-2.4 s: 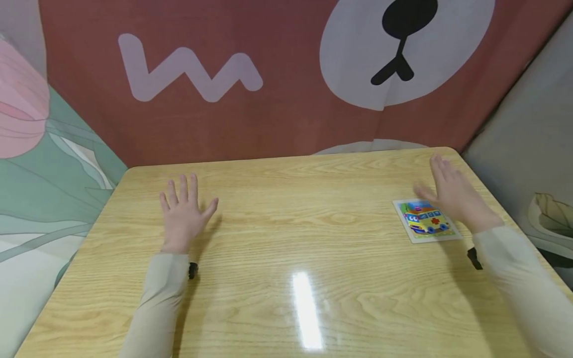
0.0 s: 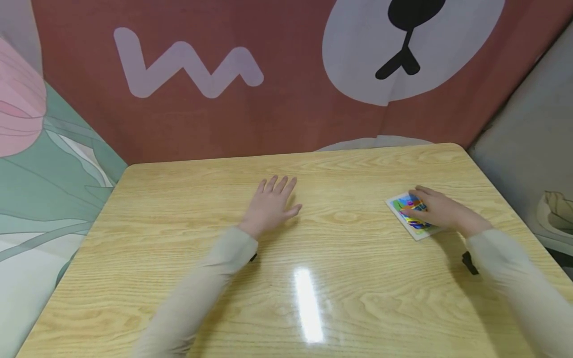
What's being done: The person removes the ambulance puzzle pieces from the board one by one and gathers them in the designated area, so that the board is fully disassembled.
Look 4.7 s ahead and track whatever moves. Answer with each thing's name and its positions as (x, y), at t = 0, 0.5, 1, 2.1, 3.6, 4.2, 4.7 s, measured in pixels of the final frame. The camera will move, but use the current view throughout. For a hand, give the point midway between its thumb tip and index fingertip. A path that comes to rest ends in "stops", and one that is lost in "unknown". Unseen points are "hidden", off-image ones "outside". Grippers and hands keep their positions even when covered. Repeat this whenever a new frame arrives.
white ambulance puzzle board: (419, 214) (409, 209) (392, 203) (380, 203) (320, 204) (303, 205) (299, 206)
green puzzle piece: (398, 205) (391, 197) (376, 191) (365, 191) (307, 192) (292, 194) (287, 195)
blue and pink puzzle piece: (408, 201) (402, 196) (387, 191) (377, 191) (319, 192) (303, 194) (299, 194)
blue and orange puzzle piece: hidden hidden hidden (388, 190) (329, 192) (313, 194) (308, 194)
left hand: (301, 192) (329, 201) (355, 210) (370, 230) (306, 208) (293, 204) unknown
right hand: (409, 202) (404, 201) (388, 196) (389, 203) unknown

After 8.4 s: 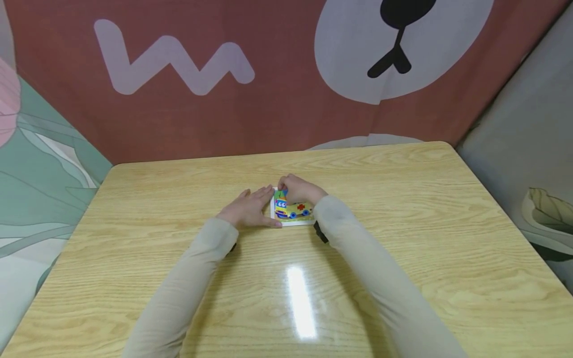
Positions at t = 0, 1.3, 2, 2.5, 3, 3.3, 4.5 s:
green puzzle piece: (281, 195) (281, 194) (281, 193) (283, 190) (308, 179) (327, 177) (339, 183)
right hand: (285, 197) (285, 196) (284, 191) (288, 185) (314, 173) (333, 170) (346, 178)

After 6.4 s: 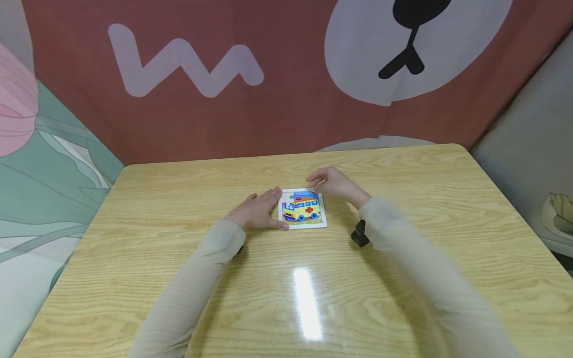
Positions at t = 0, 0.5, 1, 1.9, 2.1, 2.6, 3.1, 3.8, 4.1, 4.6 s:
right hand: (313, 185) (302, 195) stops

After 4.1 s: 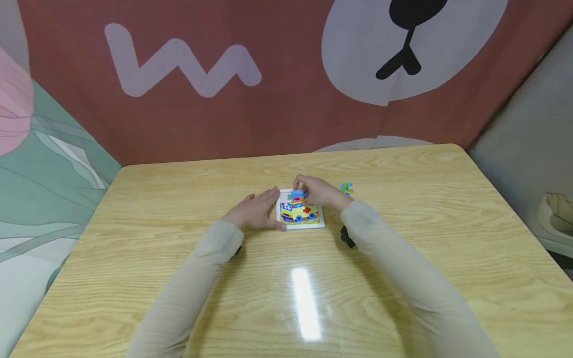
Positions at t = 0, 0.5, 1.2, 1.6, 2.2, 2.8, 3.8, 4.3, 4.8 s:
blue and pink puzzle piece: (298, 196) (298, 195) (298, 194) (312, 186) (340, 181) (361, 182) (364, 187) stops
right hand: (300, 197) (300, 197) (303, 194) (317, 185) (346, 177) (371, 178) (373, 183) stops

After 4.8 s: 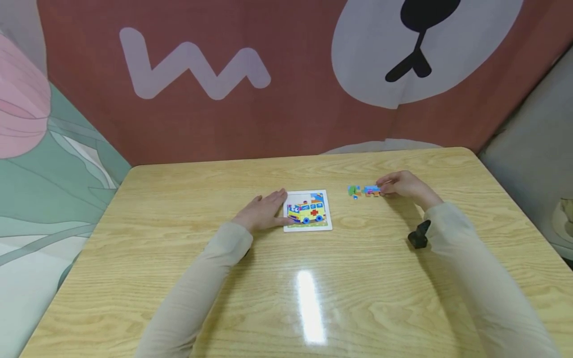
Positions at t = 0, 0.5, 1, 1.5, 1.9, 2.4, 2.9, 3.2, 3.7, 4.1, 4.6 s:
right hand: (381, 187) (383, 187) (375, 178) (339, 186) (320, 200) (319, 200) (320, 200) (320, 200) (319, 200) (318, 199) (324, 191)

